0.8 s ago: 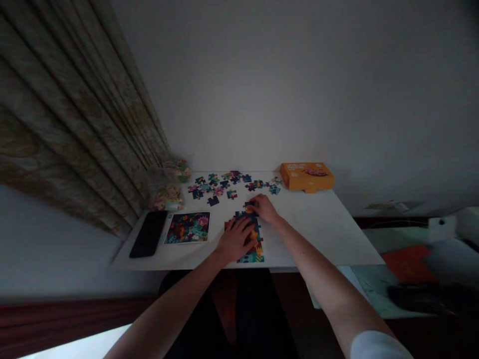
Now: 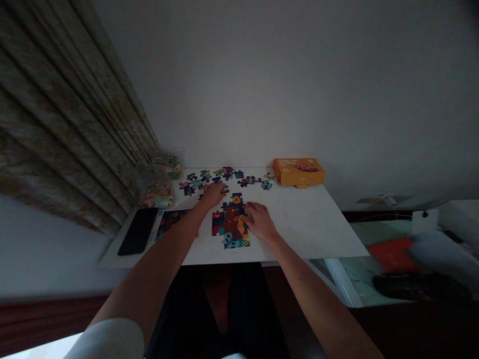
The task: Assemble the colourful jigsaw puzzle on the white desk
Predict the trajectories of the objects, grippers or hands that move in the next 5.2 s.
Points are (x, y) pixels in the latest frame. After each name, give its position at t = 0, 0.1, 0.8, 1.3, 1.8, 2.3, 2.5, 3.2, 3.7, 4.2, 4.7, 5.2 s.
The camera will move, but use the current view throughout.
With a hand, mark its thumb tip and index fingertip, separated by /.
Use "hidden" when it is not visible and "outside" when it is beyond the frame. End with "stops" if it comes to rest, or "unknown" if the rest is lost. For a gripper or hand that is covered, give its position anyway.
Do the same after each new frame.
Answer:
teal and magenta edge puzzle piece: (225, 189) (225, 189) (242, 204) (255, 207) (254, 241) stops
dark puzzle piece with orange markings: hidden hidden hidden hidden hidden hidden hidden hidden hidden (256, 184) (253, 203) (257, 201)
left hand: (224, 194)/(226, 188) (225, 194)/(226, 187) (238, 202)/(236, 199) (241, 230)/(244, 222) (241, 245)/(242, 231) (241, 245)/(242, 232) (241, 246)/(245, 233) (241, 248)/(250, 243) (242, 248)/(251, 242) (237, 237)/(245, 229) (246, 207)/(248, 202) (250, 202)/(259, 194)
right hand: (242, 215)/(241, 208) (245, 211)/(244, 206) (251, 207)/(251, 203) (256, 204)/(258, 202) (254, 237)/(254, 235) (254, 236)/(255, 235) (254, 235)/(257, 229) (258, 217)/(260, 220) (252, 183)/(248, 174) (253, 186)/(255, 178) (251, 208)/(252, 197) (253, 205)/(255, 192)

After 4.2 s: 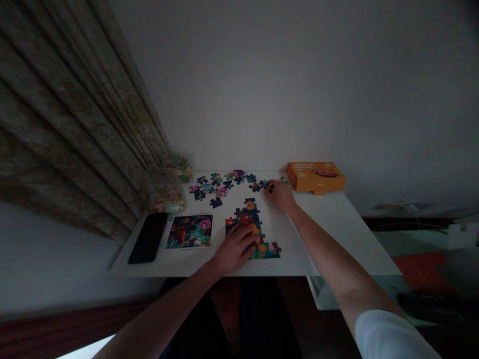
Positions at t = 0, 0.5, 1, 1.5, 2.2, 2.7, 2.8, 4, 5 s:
dark puzzle piece with orange markings: (270, 188) (269, 210) (274, 208) (268, 210) (264, 209) stops
teal patterned puzzle piece: (200, 194) (200, 194) (200, 194) (200, 194) (200, 194) (200, 194) (200, 194) (201, 194) (244, 201)
left hand: (253, 247)/(261, 238) (260, 214)/(262, 208) (265, 209)/(275, 201) (261, 230)/(259, 216) (259, 234)/(259, 220) (259, 233)/(259, 220) (259, 233)/(259, 220) (208, 195)/(215, 187) (242, 197)/(246, 192)
right hand: (267, 191)/(268, 182) (267, 216)/(267, 204) (269, 212)/(271, 199) (269, 210)/(269, 204) (262, 210)/(264, 207) (264, 207)/(267, 204) (268, 210)/(267, 208) (267, 216)/(265, 213) (273, 212)/(271, 210)

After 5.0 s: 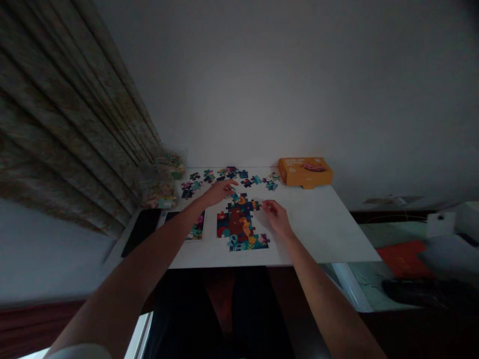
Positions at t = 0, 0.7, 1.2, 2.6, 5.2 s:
teal patterned puzzle piece: (234, 196) (263, 210) (260, 227) stops
left hand: (233, 193)/(237, 188) (253, 237)/(255, 229) (254, 245)/(256, 237) (253, 245)/(258, 235) (210, 184)/(204, 179)
right hand: (263, 206)/(261, 205) (262, 214)/(262, 206) (257, 224)/(263, 222) (262, 235)/(258, 226) (266, 222)/(266, 221)

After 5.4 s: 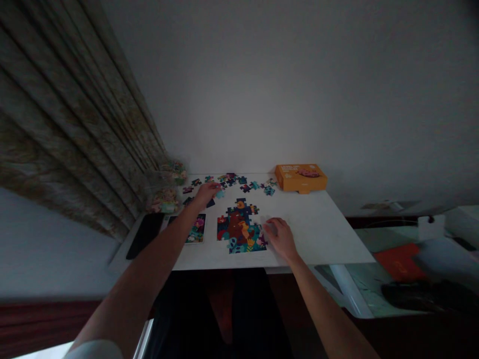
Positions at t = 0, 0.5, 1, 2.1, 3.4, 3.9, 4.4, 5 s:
light turquoise puzzle piece: (220, 193) (269, 224) (274, 224) (269, 227) stops
left hand: (223, 190)/(220, 190) (268, 226)/(262, 228) (256, 243)/(259, 238) (261, 245)/(265, 235) (247, 234)/(249, 225) stops
right hand: (265, 224)/(265, 224) (269, 226)/(269, 228) (275, 223)/(278, 222) (265, 227)/(267, 225) (269, 222)/(266, 218) (264, 190)/(263, 184) (265, 190)/(264, 184) (261, 178)/(262, 179)

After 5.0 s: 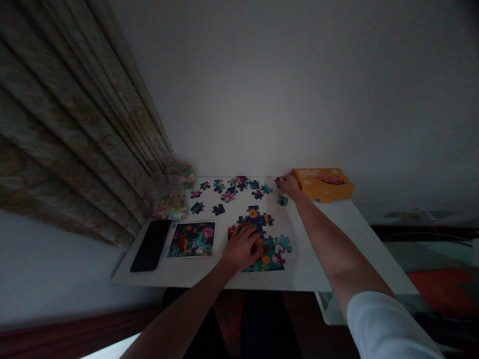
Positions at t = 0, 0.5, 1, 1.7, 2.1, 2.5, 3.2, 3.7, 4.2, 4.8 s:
purple, teal and white puzzle piece: (279, 182) (294, 195) (298, 252) (286, 256) (285, 259) stops
left hand: (260, 247)/(263, 237) (259, 245)/(262, 236) (262, 245)/(264, 239) (279, 273)/(283, 260) (279, 273)/(285, 260) (274, 260)/(273, 244) (272, 261)/(271, 246) (265, 257)/(262, 240) (263, 253)/(263, 240) (261, 252)/(263, 240)
right hand: (276, 182)/(276, 183) (296, 194)/(294, 190) (300, 250)/(299, 243) (289, 256)/(284, 251) (290, 259)/(284, 254) (282, 240)/(282, 234) (278, 248)/(278, 237) (283, 240)/(282, 231) (282, 190)/(284, 185) (290, 192)/(292, 195)

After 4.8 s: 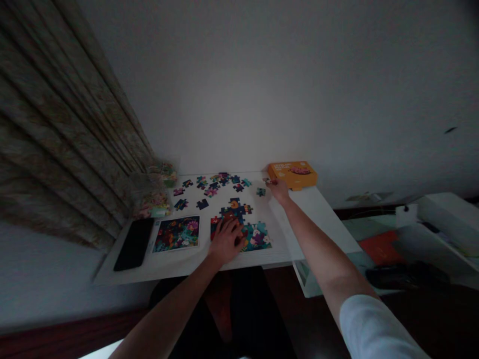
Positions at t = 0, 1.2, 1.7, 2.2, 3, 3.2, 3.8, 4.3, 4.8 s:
olive and white puzzle piece: (268, 182) (277, 239) (277, 238) (276, 240) (277, 239) (277, 239) (277, 239) (277, 239) hidden
olive green puzzle piece: hidden (216, 179) (216, 179) (216, 179) (216, 179) (216, 179) (216, 177) (247, 200) (284, 239)
left hand: (243, 238)/(244, 228) (269, 252)/(273, 244) (274, 261)/(278, 244) (272, 263)/(275, 246) (228, 208)/(231, 204) (200, 189)/(201, 184) (216, 179)/(213, 172) (243, 198)/(246, 191) (278, 239)/(286, 232)
right hand: (266, 184)/(268, 186) (279, 239)/(272, 234) (281, 229)/(277, 228) (277, 243)/(272, 235) (287, 221)/(282, 217) (286, 222)/(280, 217) (282, 223)/(279, 218) (287, 219)/(284, 218) (279, 243)/(277, 234)

